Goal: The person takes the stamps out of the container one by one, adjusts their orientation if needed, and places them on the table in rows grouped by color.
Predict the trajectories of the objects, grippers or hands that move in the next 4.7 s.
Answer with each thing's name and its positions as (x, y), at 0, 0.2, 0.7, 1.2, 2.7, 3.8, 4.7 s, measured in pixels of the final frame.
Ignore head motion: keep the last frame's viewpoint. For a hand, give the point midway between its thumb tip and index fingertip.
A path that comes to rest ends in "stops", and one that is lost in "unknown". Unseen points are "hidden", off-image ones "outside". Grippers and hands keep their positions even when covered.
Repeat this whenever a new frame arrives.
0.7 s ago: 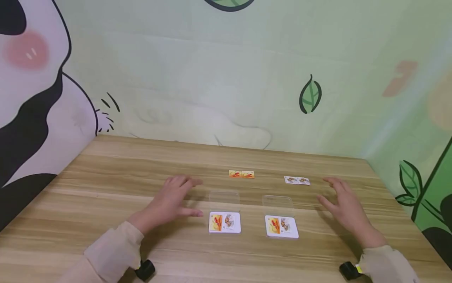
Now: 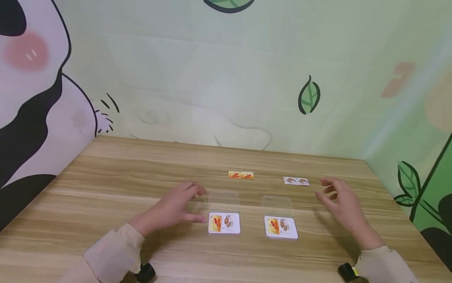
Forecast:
left hand: (206, 202) (206, 204) (209, 213) (210, 216) stops
right hand: (309, 183) (307, 183) (301, 185) (289, 187) (249, 203) (225, 208) (217, 213)

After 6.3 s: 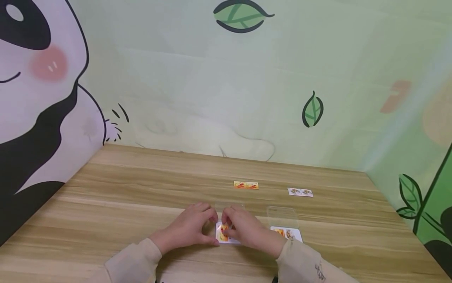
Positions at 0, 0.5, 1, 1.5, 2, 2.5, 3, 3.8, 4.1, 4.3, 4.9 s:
yellow and red stamp: (224, 232) (224, 232) (222, 228) (227, 226) (231, 215) (240, 201) (246, 194) (255, 182) (258, 182) (259, 181) (262, 181)
right hand: (222, 221) (222, 217) (225, 216) (228, 214) (234, 207) (243, 196) (248, 190) (256, 180) (258, 179) (260, 178) (262, 177)

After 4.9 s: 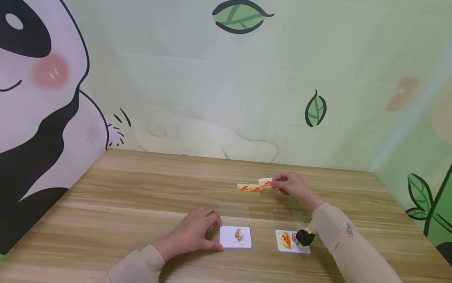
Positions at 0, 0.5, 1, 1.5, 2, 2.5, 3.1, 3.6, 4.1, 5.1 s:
right hand: (266, 179) (268, 181) (268, 182) (268, 183) (268, 184) (269, 184) (271, 181) (272, 176) (273, 172) (267, 179)

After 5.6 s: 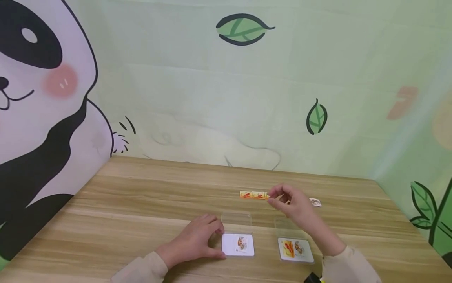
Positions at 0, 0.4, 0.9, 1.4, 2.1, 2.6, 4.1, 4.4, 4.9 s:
right hand: (263, 194) (254, 204) (245, 215) (241, 224) (240, 230) stops

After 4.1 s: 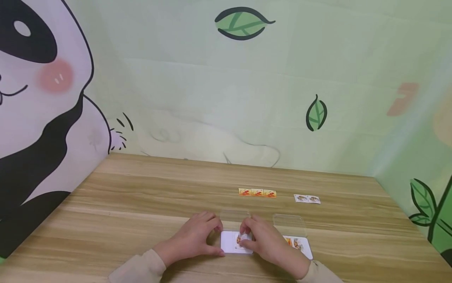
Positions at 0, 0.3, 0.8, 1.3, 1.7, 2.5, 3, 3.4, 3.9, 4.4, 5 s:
white stamp with brown picture: (241, 241) (241, 241) (241, 241) (241, 242) (241, 244) (242, 244) (245, 239) (249, 232) (254, 225) (262, 215) (276, 202)
right hand: (237, 232) (238, 230) (239, 229) (239, 229) (240, 229) (242, 228) (245, 224) (249, 219) (255, 213) (263, 205) (276, 194)

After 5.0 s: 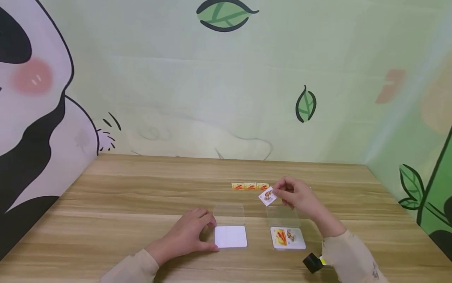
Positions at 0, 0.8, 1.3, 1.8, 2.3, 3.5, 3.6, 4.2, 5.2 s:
white stamp with brown picture: (268, 196) (284, 186) (291, 184) (299, 182) (306, 182) (316, 184) (317, 185) (318, 186) (318, 189)
right hand: (268, 188) (282, 179) (289, 177) (296, 176) (302, 176) (312, 179) (312, 180) (314, 182) (314, 184)

